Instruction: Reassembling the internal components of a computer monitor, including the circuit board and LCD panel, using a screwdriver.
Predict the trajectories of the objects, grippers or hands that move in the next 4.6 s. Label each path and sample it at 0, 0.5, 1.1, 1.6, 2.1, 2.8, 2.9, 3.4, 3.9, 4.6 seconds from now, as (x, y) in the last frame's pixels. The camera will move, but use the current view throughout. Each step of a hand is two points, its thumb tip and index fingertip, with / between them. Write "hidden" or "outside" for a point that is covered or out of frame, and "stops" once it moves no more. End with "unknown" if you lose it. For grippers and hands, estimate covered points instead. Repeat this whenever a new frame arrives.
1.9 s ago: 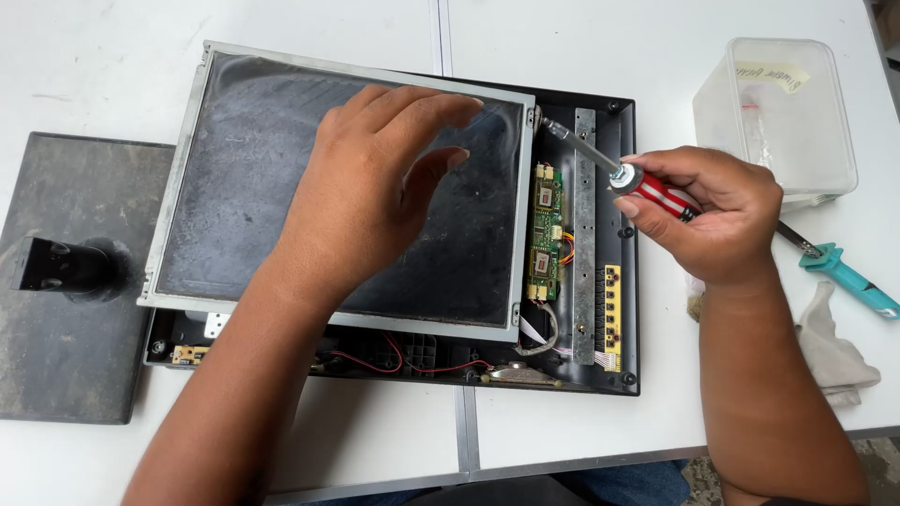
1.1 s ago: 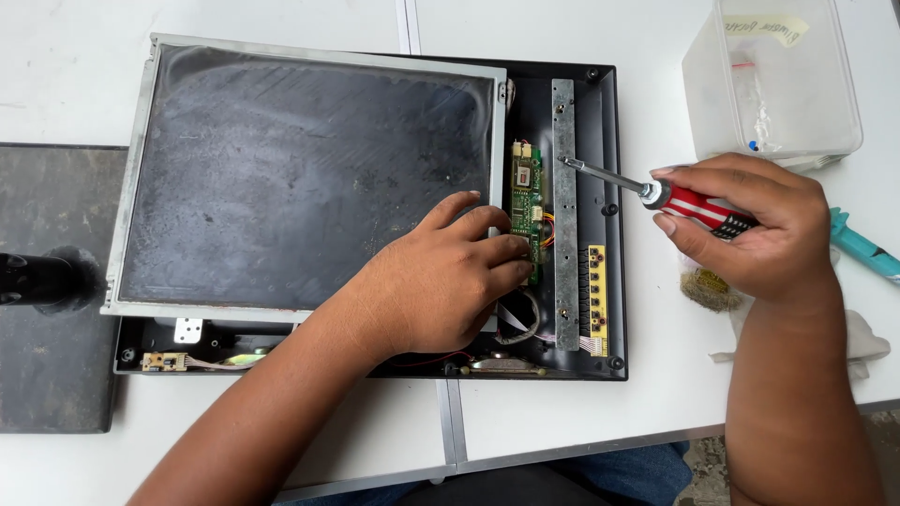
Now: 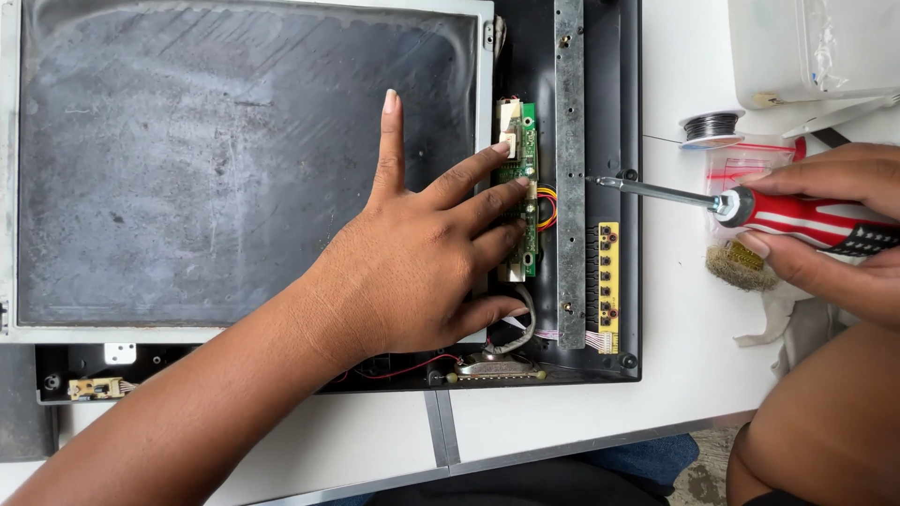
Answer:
stars-and-stripes screwdriver: (752, 209) (742, 225) (747, 248) (741, 261) (783, 224) (689, 188) (694, 185) (664, 197) (646, 220) (631, 237)
left hand: (527, 310)/(519, 225) (510, 280)/(522, 230) (507, 278)/(521, 236) (510, 277)/(528, 231) (511, 279)/(530, 232) (514, 281)/(529, 237) stops
right hand: (757, 251)/(761, 175) (744, 267)/(748, 195) (774, 286)/(750, 215) (796, 306)/(797, 250) (899, 207)/outside (697, 215)/(757, 47) (708, 205)/(768, 40) (643, 237)/(709, 60) (611, 267)/(678, 102) (581, 297)/(630, 167)

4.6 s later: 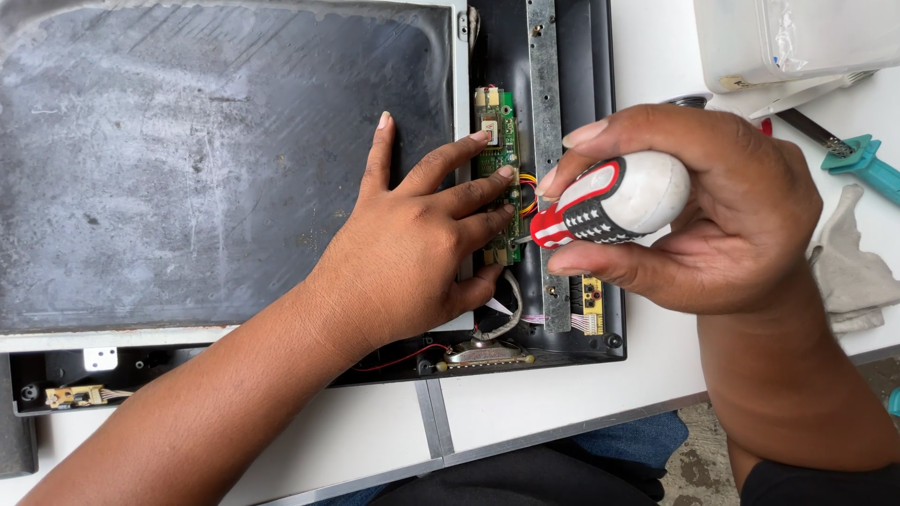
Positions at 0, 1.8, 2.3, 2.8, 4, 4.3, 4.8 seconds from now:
stars-and-stripes screwdriver: (598, 207) hidden hidden (581, 227) (586, 171) (576, 206) (580, 195)
narrow green circuit board: (498, 177) (497, 179) (499, 177) (501, 179) (510, 172) stops

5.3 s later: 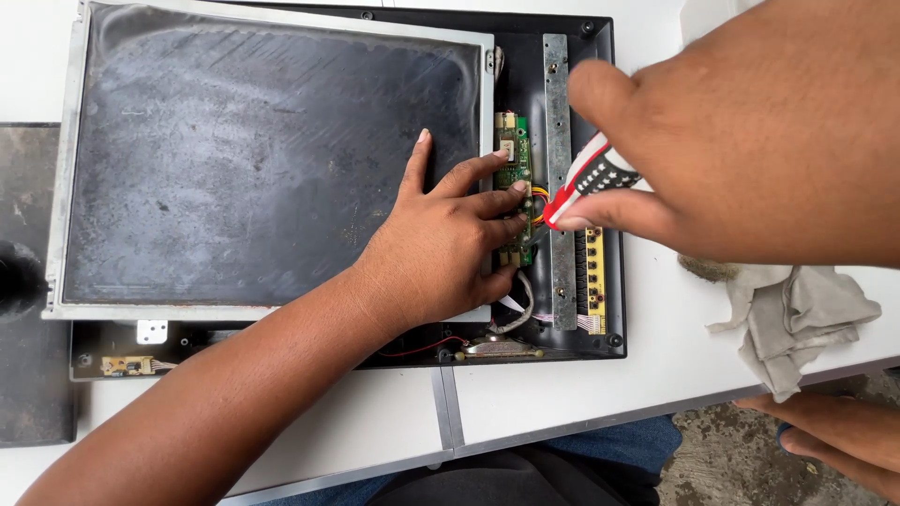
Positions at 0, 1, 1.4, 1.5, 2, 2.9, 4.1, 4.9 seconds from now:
stars-and-stripes screwdriver: (591, 174) (564, 192) (582, 196) (576, 215) (587, 180) (604, 192) (593, 232) (586, 213)
right hand: (590, 228)/(624, 114) (590, 231)/(614, 148) (610, 237)/(593, 150) (584, 253)/(630, 167) (585, 209)/(659, 121) (641, 215)/(668, 127) (607, 259)/(651, 204) (569, 186)/(659, 152)

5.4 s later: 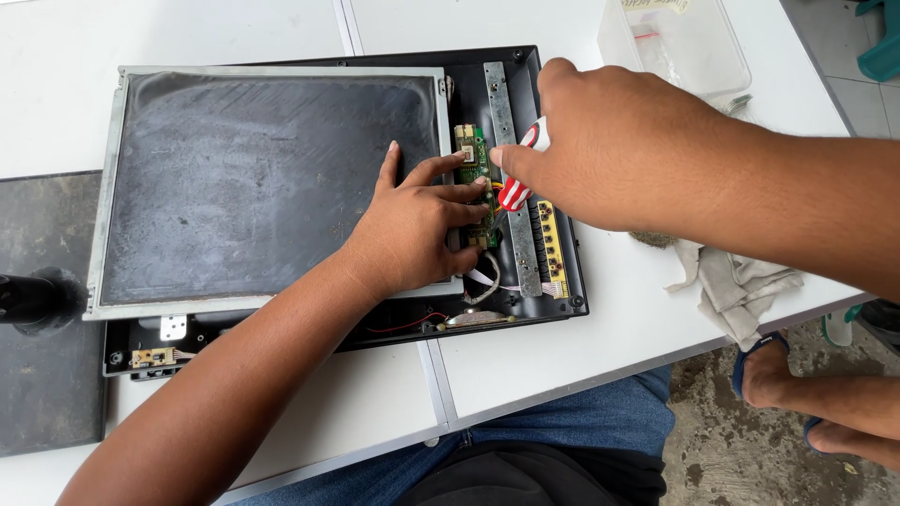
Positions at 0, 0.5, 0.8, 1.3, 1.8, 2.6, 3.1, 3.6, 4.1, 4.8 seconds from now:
stars-and-stripes screwdriver: (520, 176) (717, 39) (743, 102) (638, 144) (630, 137) (588, 139) (589, 148) stops
left hand: (472, 255)/(487, 215) (474, 254)/(490, 182) (456, 176)/(454, 122) (472, 178)/(464, 130) (465, 179)/(462, 132) (456, 162)/(466, 119) (459, 158)/(460, 129) (459, 163)/(452, 136) (463, 163)/(453, 139) (459, 157)/(457, 128)
right hand: (505, 154)/(571, 119) outside outside/(799, 17) (647, 104)/(631, 145) (636, 105)/(623, 143) (565, 149)/(581, 160) (568, 163)/(587, 166) (559, 156)/(580, 163) stops

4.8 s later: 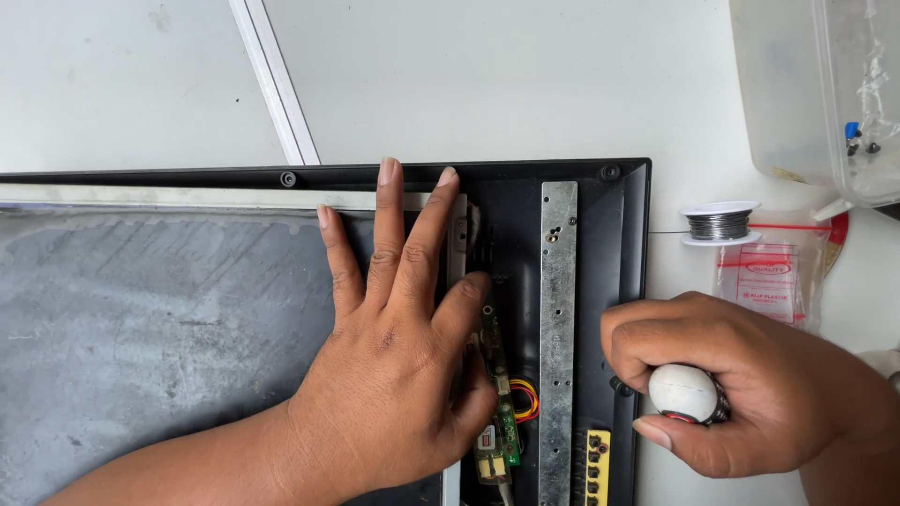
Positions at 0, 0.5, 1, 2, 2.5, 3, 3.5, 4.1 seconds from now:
stars-and-stripes screwdriver: (686, 396) (675, 386) (663, 368) (651, 366) (653, 357) (653, 378) stops
left hand: (469, 368)/(473, 304) (480, 377)/(469, 332) (467, 359)/(470, 331) outside/(470, 424) (486, 487)/(493, 411) (502, 474)/(511, 420) (522, 423)/(547, 310) (490, 485)/(589, 329)
right hand: (643, 429)/(665, 401) (634, 418)/(661, 398) (620, 402)/(654, 380) (604, 397)/(629, 373) (603, 388)/(634, 368) (605, 406)/(631, 383) (605, 408)/(633, 382) (602, 411)/(625, 385)

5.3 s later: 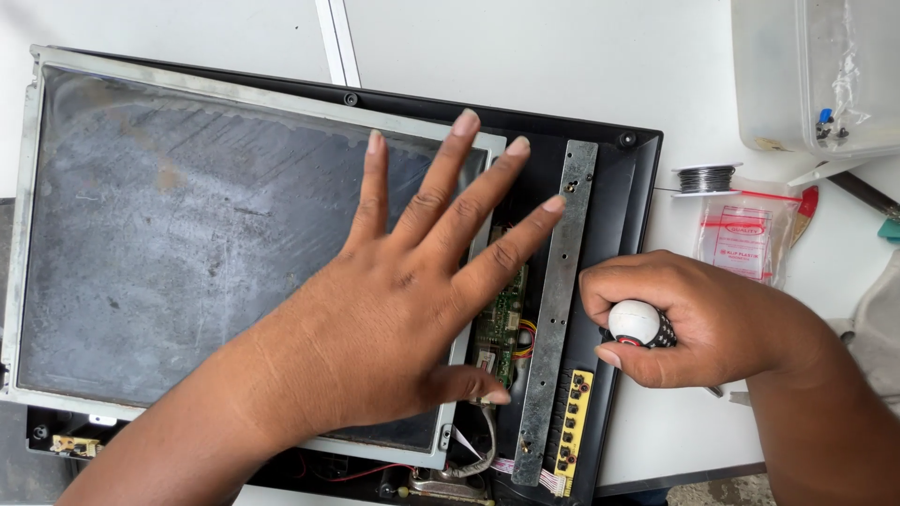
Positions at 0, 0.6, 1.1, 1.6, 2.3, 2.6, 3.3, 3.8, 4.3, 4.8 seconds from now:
stars-and-stripes screwdriver: (641, 327) (640, 329) (641, 332) (653, 348) (652, 348) (651, 349) (645, 353) (643, 357) stops
left hand: (503, 401)/(556, 203) (511, 348)/(521, 216) (487, 333)/(503, 216) (483, 320)/(505, 216) (498, 314)/(502, 223) (503, 311)/(543, 278) (502, 260)/(517, 184) (502, 257)/(514, 185) (485, 304)/(527, 252) (499, 259)/(502, 240)
right hand: (599, 354)/(620, 334) (604, 353)/(624, 334) (605, 354)/(626, 339) (606, 331)/(628, 336) (608, 339)/(632, 342) (605, 342)/(628, 341) (602, 337)/(624, 341) (600, 329)/(620, 333) (596, 324)/(612, 324) (591, 323)/(612, 322)

